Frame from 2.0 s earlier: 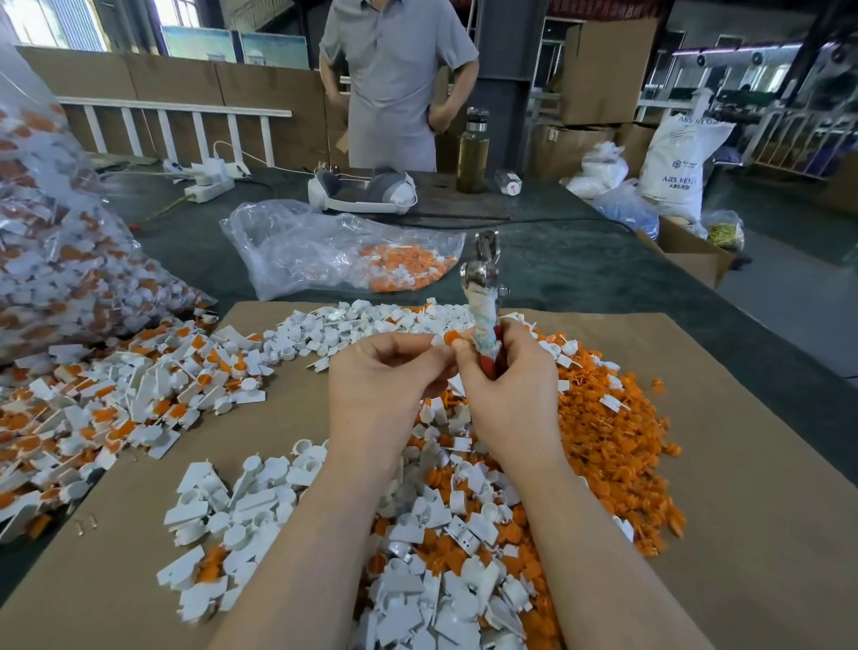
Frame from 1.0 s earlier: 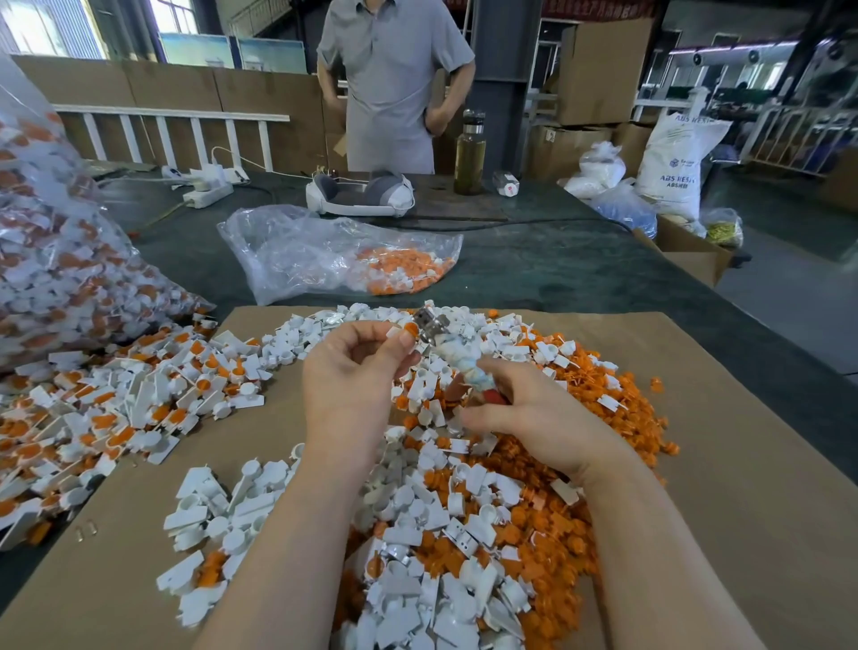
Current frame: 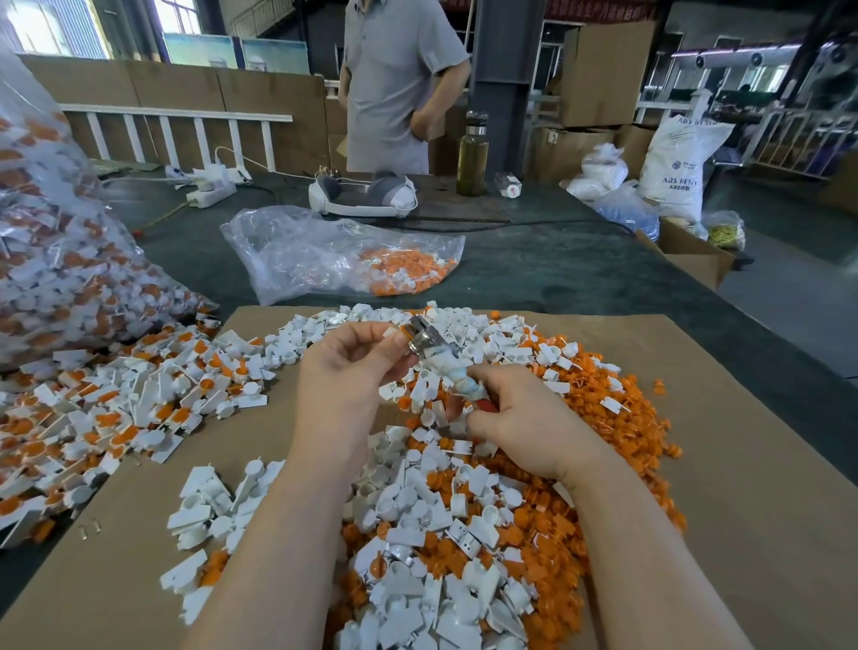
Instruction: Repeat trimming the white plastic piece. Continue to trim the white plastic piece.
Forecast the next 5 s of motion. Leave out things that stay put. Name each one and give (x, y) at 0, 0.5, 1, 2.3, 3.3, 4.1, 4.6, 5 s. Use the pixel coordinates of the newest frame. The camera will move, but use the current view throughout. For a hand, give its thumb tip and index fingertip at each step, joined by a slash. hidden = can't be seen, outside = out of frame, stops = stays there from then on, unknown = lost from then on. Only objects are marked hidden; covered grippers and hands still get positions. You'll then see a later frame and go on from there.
metal pliers with taped red handles: (453, 369) (515, 354) (512, 375) (502, 381) (486, 381) (496, 391) (481, 386) (492, 336)
small white plastic piece: hidden hidden hidden hidden (394, 360) (387, 369) (399, 370) (445, 366)
right hand: (456, 413)/(451, 412) (512, 375)/(522, 392) (519, 394)/(529, 392) (503, 401)/(519, 395) (487, 398)/(505, 402) (501, 427)/(508, 428) (479, 406)/(499, 419) (473, 365)/(481, 375)

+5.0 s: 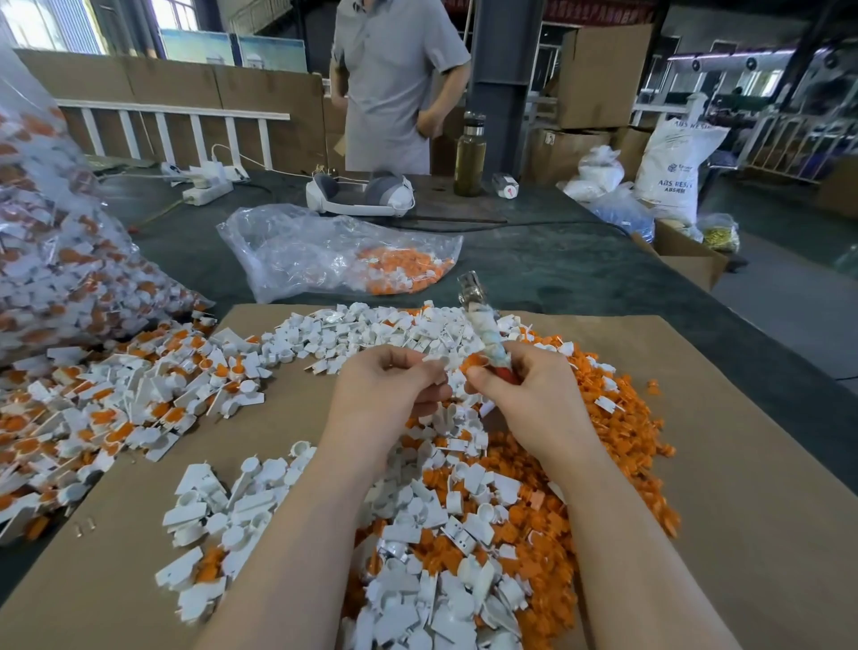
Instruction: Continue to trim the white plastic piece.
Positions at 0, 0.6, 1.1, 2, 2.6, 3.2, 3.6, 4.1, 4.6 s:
metal pliers with taped red handles: (488, 335) (476, 334) (499, 328) (470, 332) (469, 355) (455, 365) (456, 362) (520, 353) (496, 396)
small white plastic piece: (441, 365) (445, 365) (448, 366) (437, 346) (409, 331) (398, 326) (364, 321) hidden hidden
small orange plastic cap: (472, 363) (457, 356) (460, 349) (450, 346) (422, 328) (410, 325) (372, 318) hidden hidden
left hand: (442, 360)/(433, 367) (447, 363)/(441, 363) (448, 369)/(438, 363) (451, 344)/(440, 351) (415, 331)/(413, 331) (405, 330)/(405, 329) (369, 325)/(370, 324) (204, 347)/(207, 336) (367, 354)/(371, 343)
right hand: (469, 363)/(477, 374) (453, 362)/(457, 355) (467, 346)/(470, 345) (457, 359)/(459, 348) (456, 405)/(458, 396) (458, 412)/(440, 413) (457, 404)/(452, 399) (513, 372)/(528, 397) (509, 423)/(514, 418)

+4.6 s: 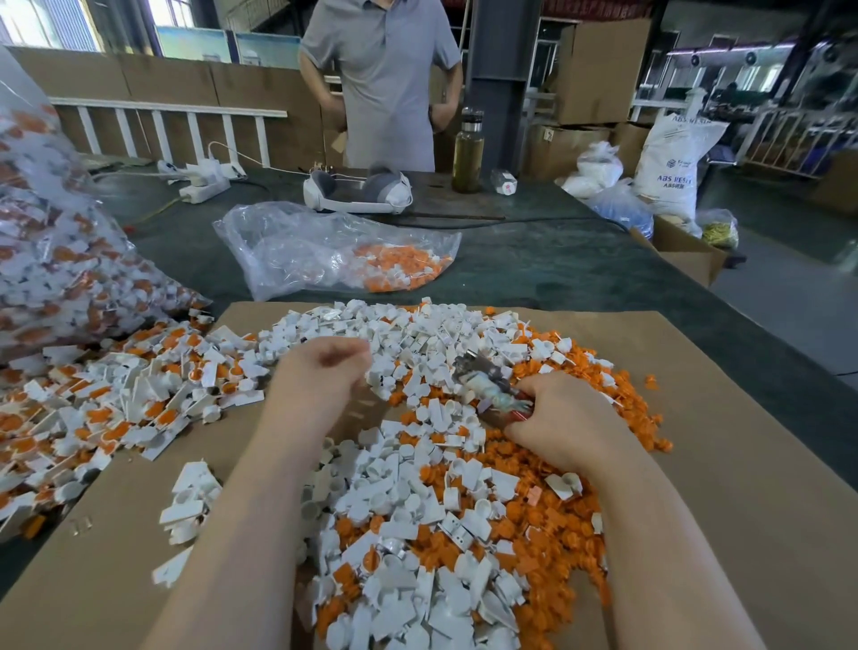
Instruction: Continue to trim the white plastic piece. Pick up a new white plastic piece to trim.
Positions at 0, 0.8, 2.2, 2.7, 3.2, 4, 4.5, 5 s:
metal pliers with taped red handles: (493, 393) (485, 396) (498, 327) (486, 324) (485, 327) (478, 328) (468, 329) (473, 340)
small white plastic piece: hidden hidden (422, 345) (436, 353) (438, 343) (442, 347) (439, 349) (405, 336)
small orange plastic cap: hidden hidden hidden (454, 345) (453, 342) (453, 347) (451, 348) (418, 333)
left hand: (363, 351)/(367, 340) (383, 394)/(395, 370) (423, 337)/(432, 342) (439, 356)/(432, 353) (447, 354)/(443, 350) (446, 352)/(449, 351) (443, 353)/(445, 355) (411, 334)/(408, 335)
right hand: (506, 419)/(511, 414) (500, 416)/(507, 406) (470, 344)/(476, 348) (456, 342)/(465, 343) (449, 344)/(464, 342) (450, 352)/(467, 352) (449, 356)/(464, 358) (455, 383)/(459, 377)

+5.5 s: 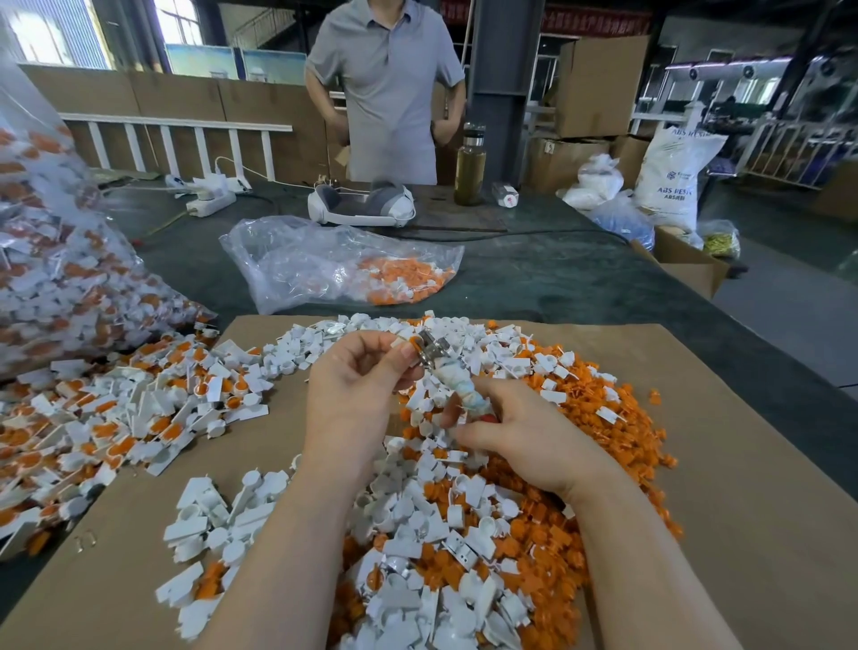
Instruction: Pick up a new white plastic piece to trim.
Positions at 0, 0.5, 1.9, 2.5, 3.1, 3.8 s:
metal pliers with taped red handles: (459, 383) (449, 381) (498, 393) (484, 404) (508, 343) (500, 343)
small white plastic piece: hidden hidden hidden (445, 436) (465, 394) (458, 381)
left hand: (408, 347)/(404, 345) (403, 349)/(403, 347) (481, 456)/(472, 427) (454, 455)/(455, 414) (485, 413)/(468, 378) (474, 387)/(470, 360)
right hand: (449, 428)/(440, 418) (452, 425)/(437, 421) (493, 428)/(506, 428) (475, 430)/(494, 419) (473, 379)/(474, 363) (469, 372)/(468, 372)

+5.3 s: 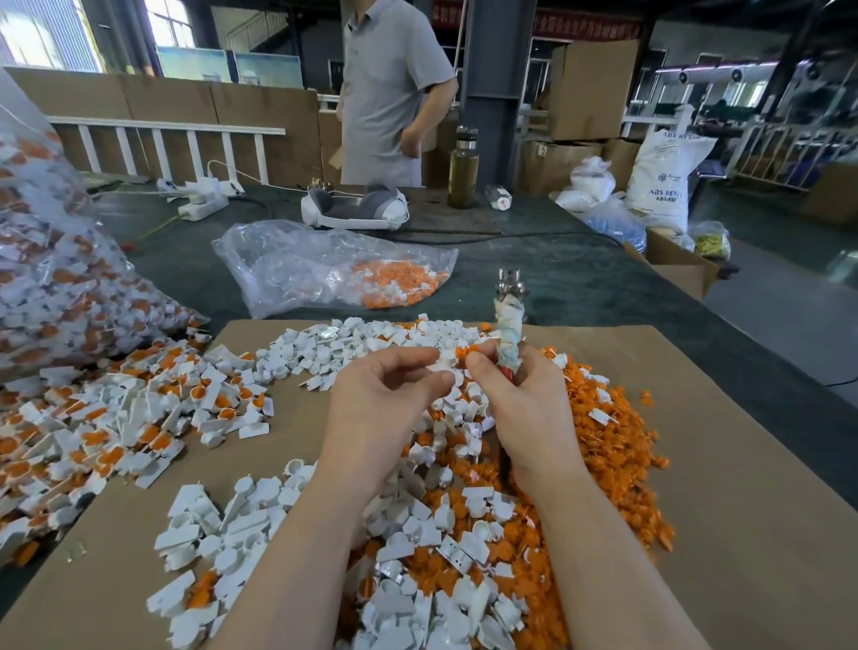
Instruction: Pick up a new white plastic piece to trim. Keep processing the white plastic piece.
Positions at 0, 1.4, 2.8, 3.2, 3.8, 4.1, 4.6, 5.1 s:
metal pliers with taped red handles: (509, 335) (482, 342) (452, 383) (443, 381) (469, 365) (486, 363) (485, 371) (435, 424)
small white plastic piece: (444, 363) (440, 355) (396, 343) (390, 341) (215, 364) hidden hidden hidden
small orange plastic cap: (464, 354) (452, 354) (408, 342) (402, 340) (204, 360) hidden hidden hidden
left hand: (451, 370)/(442, 349) (449, 358)/(447, 354) (403, 343)/(403, 343) (398, 344)/(398, 342) (211, 364)/(218, 351) (180, 368)/(185, 356) (442, 423)/(430, 409) (431, 465)/(416, 446)
right hand: (469, 348)/(470, 352) (451, 357)/(465, 355) (440, 429)/(435, 416) (448, 424)/(430, 422) (462, 399)/(462, 396) (473, 386)/(480, 391) (469, 395)/(487, 406) (436, 449)/(452, 441)

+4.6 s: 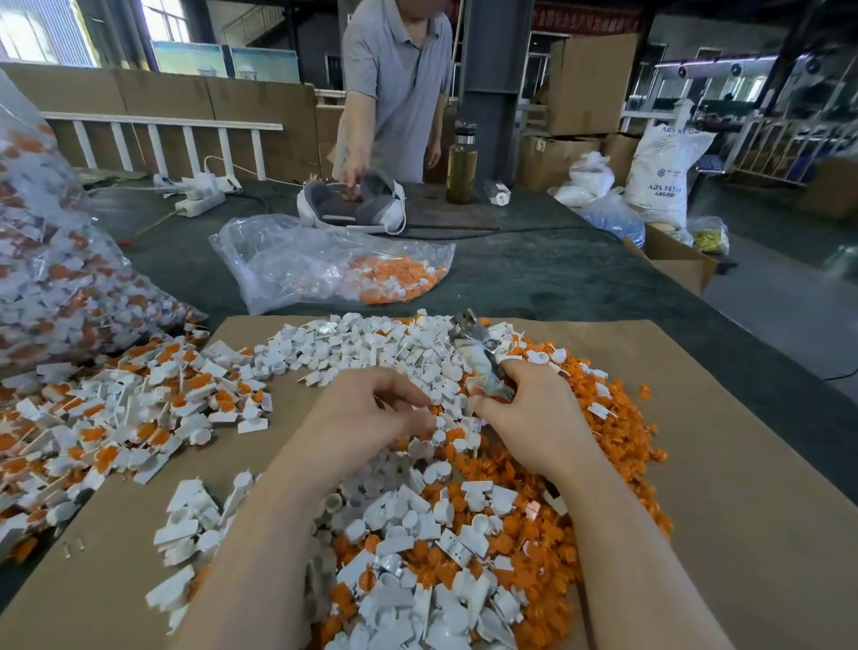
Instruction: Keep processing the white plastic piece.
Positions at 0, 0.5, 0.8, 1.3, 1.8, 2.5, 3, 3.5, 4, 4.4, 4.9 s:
metal pliers with taped red handles: (484, 366) (434, 419) (437, 418) (429, 419) (460, 372) (491, 343) (479, 342) (479, 341) (475, 343) (471, 343) (476, 359)
small white plastic piece: hidden hidden hidden hidden (401, 375) (405, 360) (416, 357) (431, 356) (442, 364) (438, 361) (406, 348)
small orange plastic cap: hidden hidden hidden hidden hidden (459, 364) (446, 360) (444, 357) (451, 363) (450, 363) (421, 348)
left hand: (440, 417)/(429, 404) (430, 460)/(415, 440) (425, 450)/(409, 441) (413, 424)/(396, 426) (395, 376)/(401, 360) (413, 365)/(410, 354) (425, 358)/(418, 353) (441, 357)/(435, 354) (450, 366)/(453, 359) (446, 362)/(444, 359) (414, 351)/(410, 345)
right hand: (468, 390)/(485, 400) (435, 444)/(450, 435) (444, 442)/(450, 434) (428, 444)/(449, 435) (449, 400)/(461, 409) (464, 363)/(464, 359) (452, 360)/(463, 353) (447, 359)/(462, 352) (450, 363)/(465, 367) (449, 368)/(456, 372) (453, 398)/(448, 385)

